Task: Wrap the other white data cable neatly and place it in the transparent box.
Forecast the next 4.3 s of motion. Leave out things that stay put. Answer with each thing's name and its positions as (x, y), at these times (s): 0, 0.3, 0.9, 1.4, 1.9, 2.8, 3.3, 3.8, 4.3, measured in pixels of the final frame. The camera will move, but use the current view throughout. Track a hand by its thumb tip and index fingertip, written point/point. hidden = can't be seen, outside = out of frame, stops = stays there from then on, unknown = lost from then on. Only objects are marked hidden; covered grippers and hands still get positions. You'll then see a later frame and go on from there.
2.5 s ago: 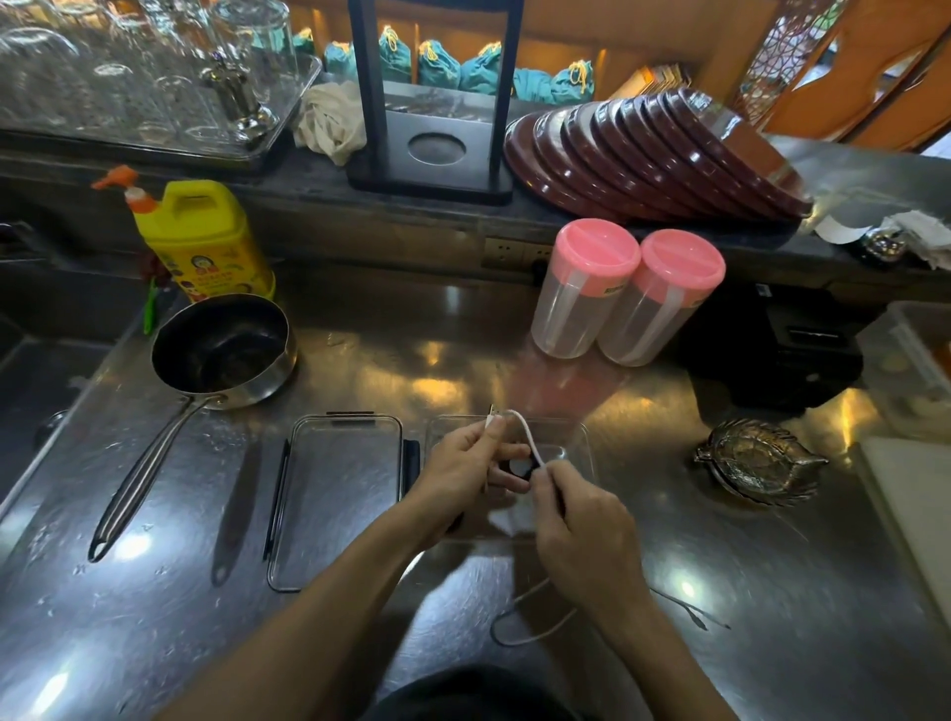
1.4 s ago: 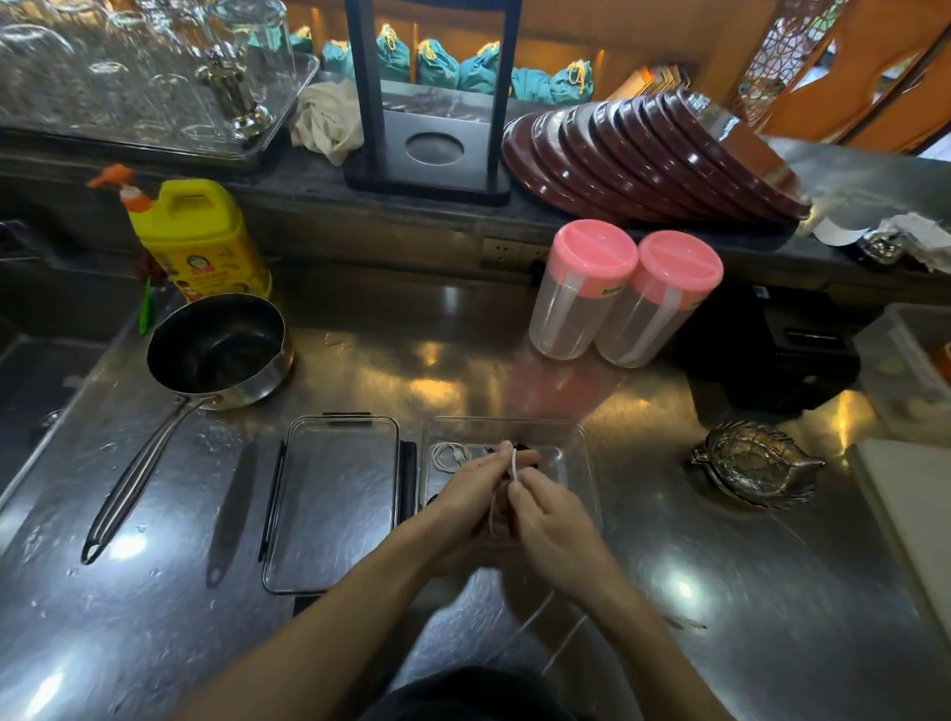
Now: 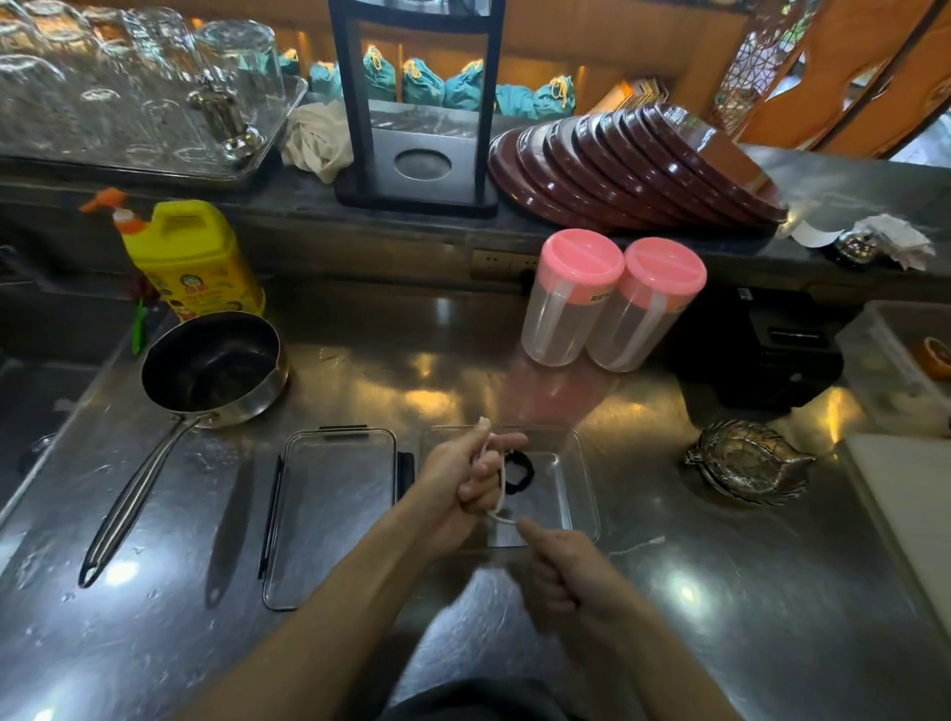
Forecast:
white data cable: (499, 491) (525, 477) (503, 487) (520, 472) (527, 477) (537, 491) (516, 472) (517, 478) (532, 482)
left hand: (488, 424)/(524, 446) (531, 466)/(542, 511) (494, 404)/(525, 425) (514, 439)/(549, 470) (513, 420)/(523, 444) (537, 430)/(550, 470) (501, 408)/(516, 447) (504, 414)/(512, 450) (520, 433)/(532, 464)
right hand: (511, 519)/(538, 569) (537, 448)/(549, 477) (515, 546)/(556, 575) (540, 446)/(537, 483) (557, 539)/(539, 513) (564, 467)/(524, 466) (552, 455)/(511, 458) (546, 472)/(507, 478) (571, 458)/(545, 477)

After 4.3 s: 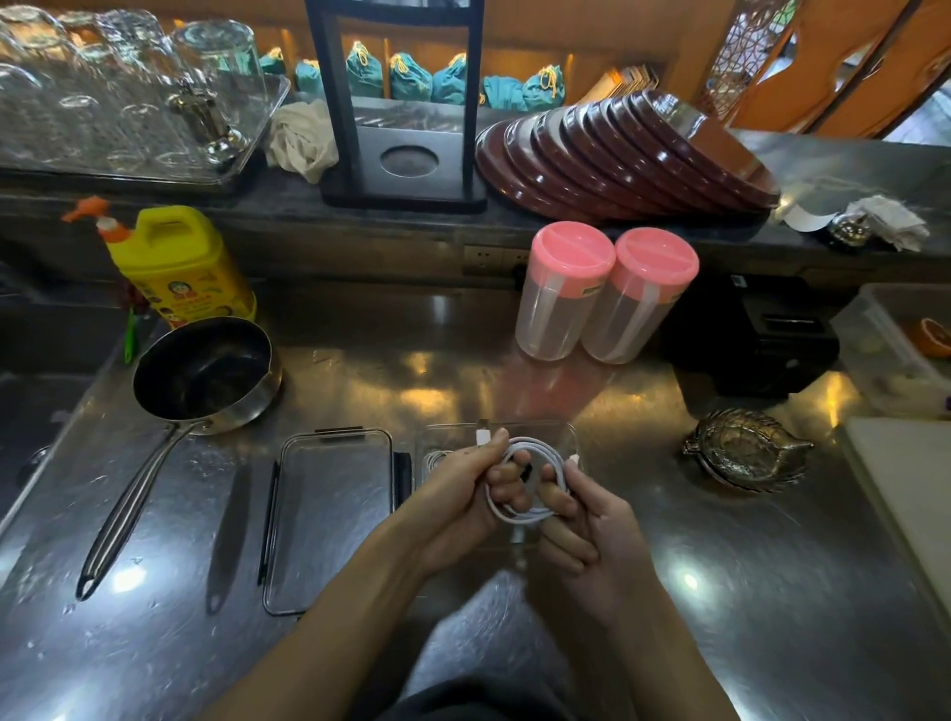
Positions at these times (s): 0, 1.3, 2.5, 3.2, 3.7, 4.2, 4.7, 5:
white data cable: (525, 480) (518, 470) (510, 473) (506, 493) (506, 497) (499, 502) (500, 496) (498, 513)
left hand: (511, 431)/(525, 463) (498, 442)/(521, 467) (490, 434)/(502, 461) (513, 446)/(507, 460) (520, 440)/(506, 460) (510, 438)/(498, 474) (496, 445)/(495, 482) (493, 456)/(492, 498)
right hand: (563, 455)/(538, 474) (512, 485)/(505, 479) (554, 458)/(542, 462) (514, 487)/(505, 493) (515, 488)/(503, 489) (504, 514)/(495, 505) (508, 482)/(498, 481) (506, 483)/(518, 491)

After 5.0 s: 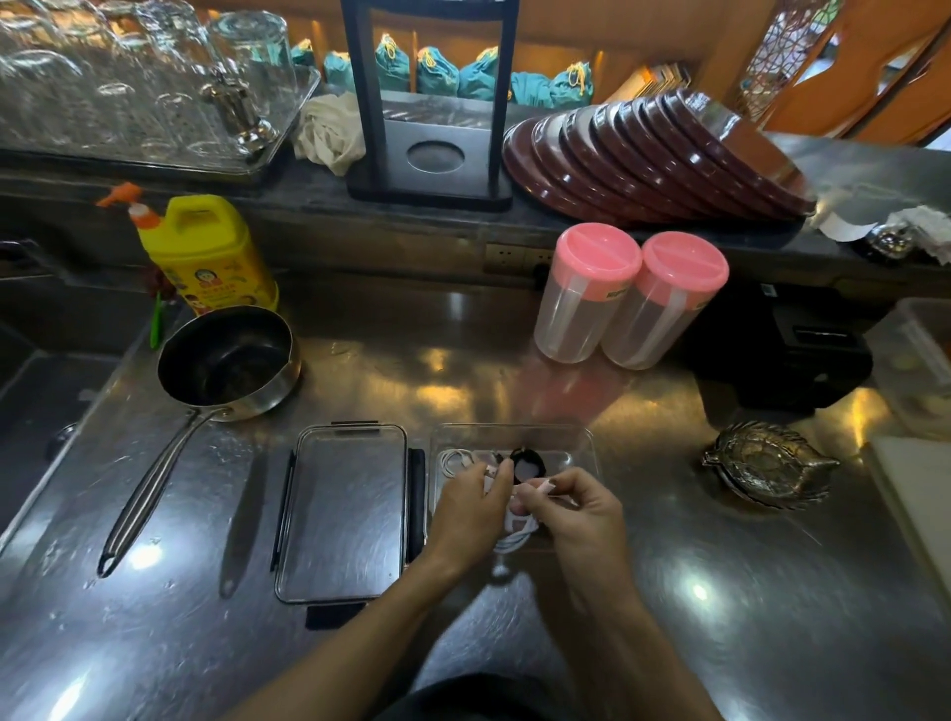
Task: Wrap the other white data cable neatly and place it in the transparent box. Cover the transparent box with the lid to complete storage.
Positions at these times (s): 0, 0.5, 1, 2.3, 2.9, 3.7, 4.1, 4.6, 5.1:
white data cable: (514, 517) (541, 512) (541, 508) (523, 465) (522, 520) stops
transparent lid with black clips: (346, 511) (346, 511) (346, 511) (346, 511) (346, 511) (346, 511) (352, 510) (348, 506) (347, 461)
left hand: (509, 458)/(507, 501) (544, 461)/(538, 485) (546, 497)/(544, 489) (510, 456)/(505, 447) (500, 521)/(495, 531) (351, 460)/(358, 460) (290, 554)/(255, 548) (264, 530)/(270, 558) (314, 444)/(325, 461)
right hand: (522, 487)/(534, 496) (542, 473)/(528, 481) (538, 488)/(529, 481) (548, 457)/(542, 458) (548, 501)/(537, 511) (474, 446)/(472, 460) (379, 575)/(392, 572) (362, 620)/(409, 555) (382, 547)/(385, 532)

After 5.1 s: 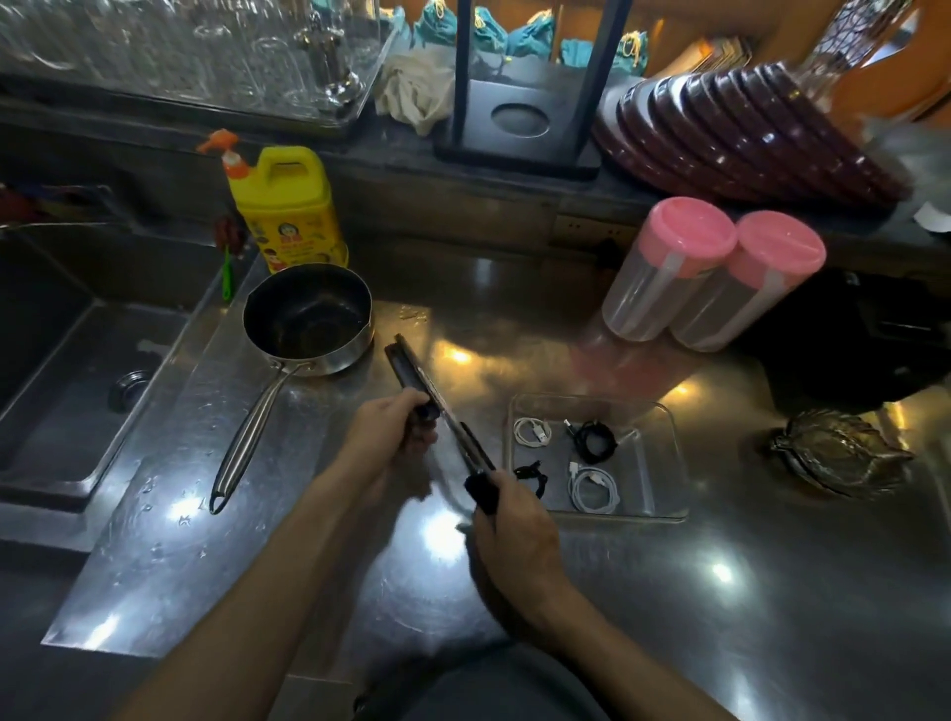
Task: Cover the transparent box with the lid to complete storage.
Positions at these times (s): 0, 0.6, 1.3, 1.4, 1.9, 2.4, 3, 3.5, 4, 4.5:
transparent lid with black clips: (441, 421) (600, 350) (626, 439) (620, 445) (608, 453) (604, 458) (601, 453) (603, 450) (593, 452) (596, 438)
left hand: (425, 400)/(437, 417) (508, 388)/(517, 404) (556, 456)/(546, 440) (545, 450)/(539, 455) (530, 452)/(528, 462) (521, 467)/(514, 473) (516, 446)/(523, 445) (618, 412)/(613, 374) (625, 417)/(601, 387) (626, 412)/(615, 360)
right hand: (480, 505)/(482, 490) (696, 387)/(691, 405) (718, 450)/(706, 451) (714, 450)/(700, 459) (700, 459)/(712, 481) (693, 464)/(696, 480) (697, 461)/(692, 484) (634, 519)/(672, 436) (626, 526)/(669, 447) (639, 497)/(666, 450)

